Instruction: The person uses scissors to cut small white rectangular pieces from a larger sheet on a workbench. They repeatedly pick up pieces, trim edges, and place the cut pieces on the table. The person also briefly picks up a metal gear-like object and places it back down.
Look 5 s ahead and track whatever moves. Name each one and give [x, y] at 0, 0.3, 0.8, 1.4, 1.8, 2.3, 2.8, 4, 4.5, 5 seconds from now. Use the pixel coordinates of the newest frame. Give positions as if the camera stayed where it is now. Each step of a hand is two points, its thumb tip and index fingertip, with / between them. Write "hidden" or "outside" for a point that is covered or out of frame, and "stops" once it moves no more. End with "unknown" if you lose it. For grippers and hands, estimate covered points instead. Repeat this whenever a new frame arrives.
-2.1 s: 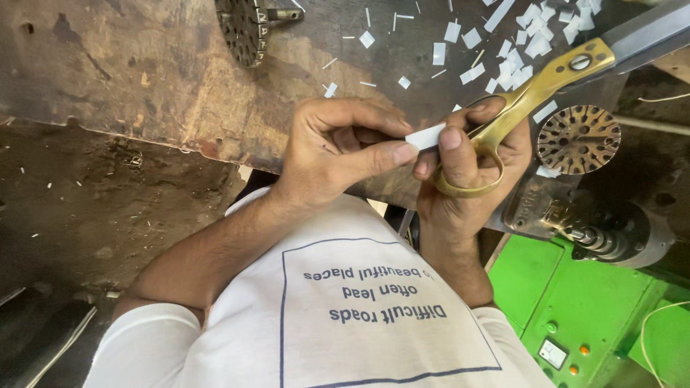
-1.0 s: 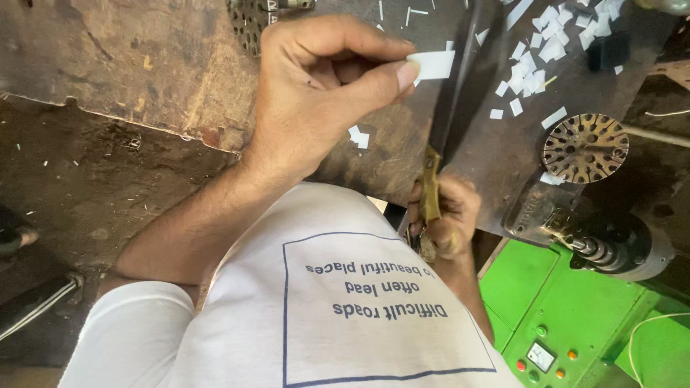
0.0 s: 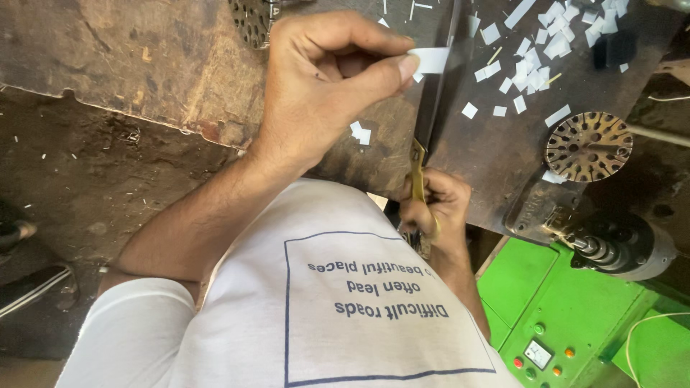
brass-handled scissors: [418, 149] [413, 137] [421, 104] [422, 115] [422, 115] [416, 124] [423, 158] [417, 155] [463, 130] [491, 45]
small white rectangular piece: [429, 60] [372, 110] [350, 96] [369, 111] [415, 118] [428, 104] [442, 67] [430, 66] [425, 76] [415, 126]
small white rectangular piece: [487, 71] [487, 71] [487, 71] [483, 74] [414, 119] hidden hidden hidden hidden hidden
left hand: [403, 64]/[404, 53] [363, 109]/[368, 90] [347, 102]/[342, 99] [368, 116]/[375, 104] [412, 117]/[421, 99] [419, 111]/[425, 87] [429, 77]/[434, 46] [421, 69]/[424, 45] [415, 78]/[418, 56] [407, 117]/[412, 103]
right hand: [404, 207]/[404, 197] [400, 174]/[406, 177] [422, 163]/[420, 145] [481, 73]/[499, 60] [430, 111]/[442, 86] [420, 164]/[427, 139] [463, 228]/[404, 207] [444, 231]/[401, 200] [431, 180]/[424, 177] [421, 131]/[441, 108]

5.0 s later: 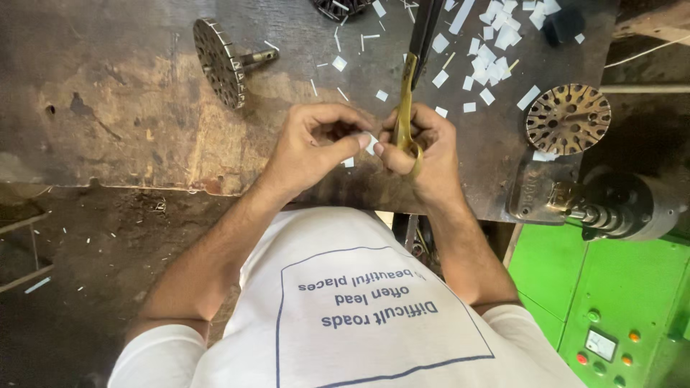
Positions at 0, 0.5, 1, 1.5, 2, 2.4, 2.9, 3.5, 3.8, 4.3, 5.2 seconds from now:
brass-handled scissors: [411, 65] [431, 71] [457, 111] [397, 179] [390, 170] [387, 170] [492, 75] [522, 62] [533, 66] [532, 69] [410, 173]
small white rectangular piece: [371, 144] [391, 155] [387, 123] [386, 94] [379, 90] [379, 95] [395, 139] [411, 135] [415, 135] [413, 135] [388, 93]
left hand: [362, 138]/[363, 126] [381, 158]/[385, 139] [374, 132]/[375, 111] [376, 108]/[369, 87] [369, 102]/[363, 77] [368, 106]/[365, 82] [380, 143]/[388, 117] [387, 153]/[388, 136] [391, 153]/[390, 140] [388, 147]/[389, 137] [367, 99]/[363, 89]
right hand: [378, 147]/[390, 124] [395, 148]/[404, 126] [443, 171]/[426, 165] [436, 249]/[391, 220] [433, 244]/[386, 217] [398, 232]/[386, 219] [429, 164]/[435, 134] [430, 132]/[452, 117] [434, 136]/[455, 121] [432, 136]/[452, 122] [440, 239]/[403, 211]

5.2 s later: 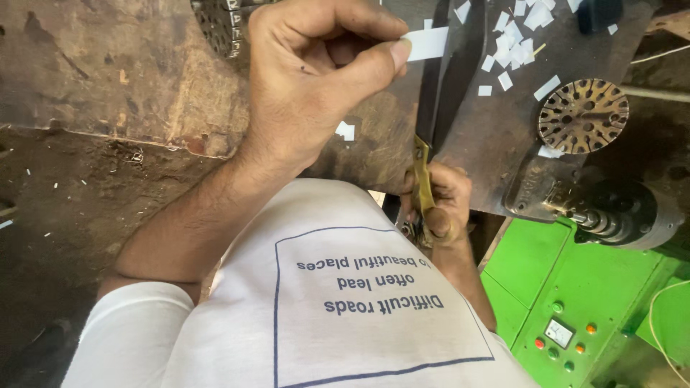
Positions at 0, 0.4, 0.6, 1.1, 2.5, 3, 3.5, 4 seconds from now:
brass-handled scissors: [423, 147] [419, 142] [418, 142] [418, 142] [402, 97] [402, 97] [402, 97] [397, 119]
small white rectangular piece: [425, 44] [428, 46] [425, 46] [424, 43] [328, 107] [376, 109] [398, 99] [400, 91]
small white rectangular piece: hidden hidden hidden hidden [465, 48] [405, 93] [395, 101] hidden
left hand: [396, 49]/[395, 35] [400, 50]/[399, 37] [394, 51]/[393, 37] [394, 49]/[393, 35] [320, 111]/[327, 95] [368, 109]/[372, 98] [389, 102]/[396, 81] [387, 94]/[391, 74]
right hand: [447, 223]/[406, 188] [436, 223]/[402, 185] [436, 223]/[402, 186] [430, 220]/[404, 186] [466, 56]/[478, 40] [419, 89]/[432, 67] [422, 126]/[426, 101] [401, 151]/[407, 122]

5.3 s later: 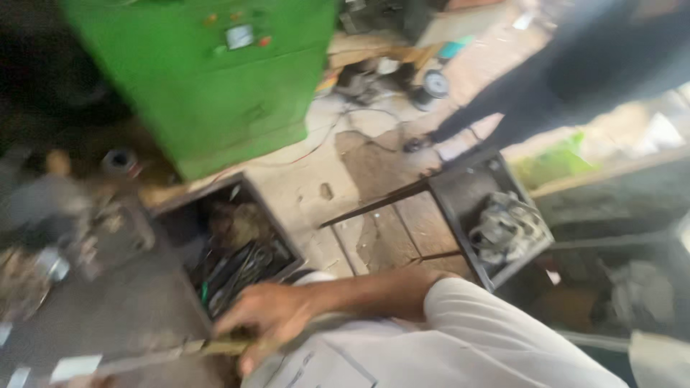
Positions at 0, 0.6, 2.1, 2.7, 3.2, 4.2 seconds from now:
brass-handled scissors: [194, 348] outside outside outside outside outside
right hand: [254, 366]/[232, 343] [233, 315]/[222, 335] outside outside [173, 325]/[180, 344] [195, 342]/[201, 356]

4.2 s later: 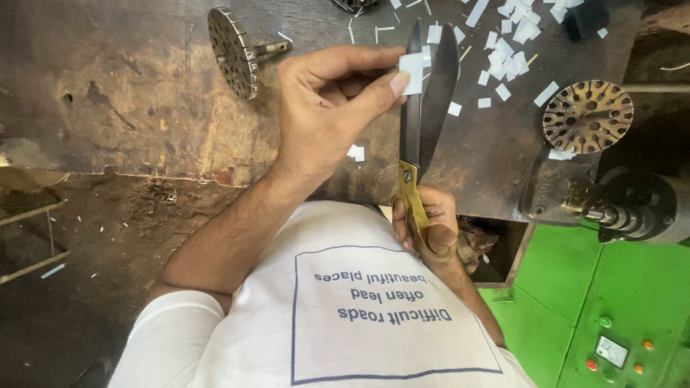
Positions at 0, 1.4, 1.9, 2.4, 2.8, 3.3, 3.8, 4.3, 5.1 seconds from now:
brass-handled scissors: [409, 170] [569, 67] [578, 70] [546, 87] [412, 164] [410, 160] [401, 145] [407, 132] [404, 124]
small white rectangular piece: [411, 73] [430, 126] [434, 124] [422, 110] [411, 72] [408, 72] [389, 69] [351, 141] [334, 127]
left hand: [397, 80]/[396, 52] [406, 145]/[406, 122] [408, 140]/[407, 124] [397, 112]/[396, 102] [387, 75]/[385, 59] [384, 76]/[382, 62] [363, 79]/[363, 68] [344, 139]/[344, 137] [331, 135]/[338, 122]
right hand: [453, 240]/[398, 214] [448, 128]/[475, 114] [450, 126]/[476, 113] [471, 153]/[458, 138] [433, 233]/[402, 202] [426, 229]/[399, 200] [391, 188]/[397, 192] [415, 168]/[420, 158] [420, 50]/[422, 34]

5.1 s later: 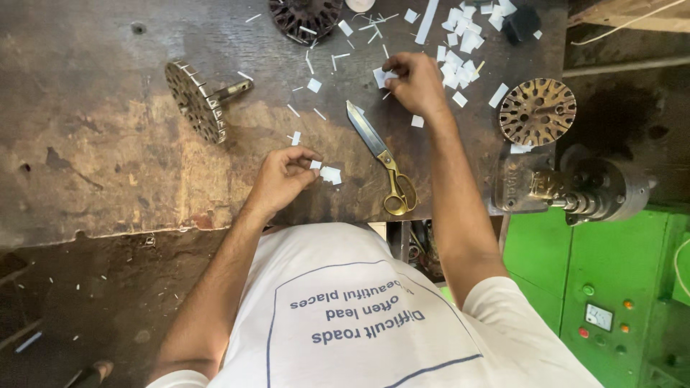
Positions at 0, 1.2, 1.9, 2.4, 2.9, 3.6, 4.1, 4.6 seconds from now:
small white rectangular piece: [316, 165] [309, 163] [305, 161] [329, 156] [317, 163] [324, 158] [314, 163] [315, 164]
left hand: [314, 173]/[319, 159] [312, 171]/[315, 160] [308, 169]/[310, 156] [328, 164]/[331, 153] [319, 171]/[321, 160] [327, 165]/[329, 153] [317, 169]/[318, 158] [317, 172]/[318, 160]
right hand: [386, 79]/[385, 65] [423, 3]/outside outside [443, 47]/[451, 40] outside [447, 70]/[445, 61] [455, 61]/[446, 50] [447, 2]/outside

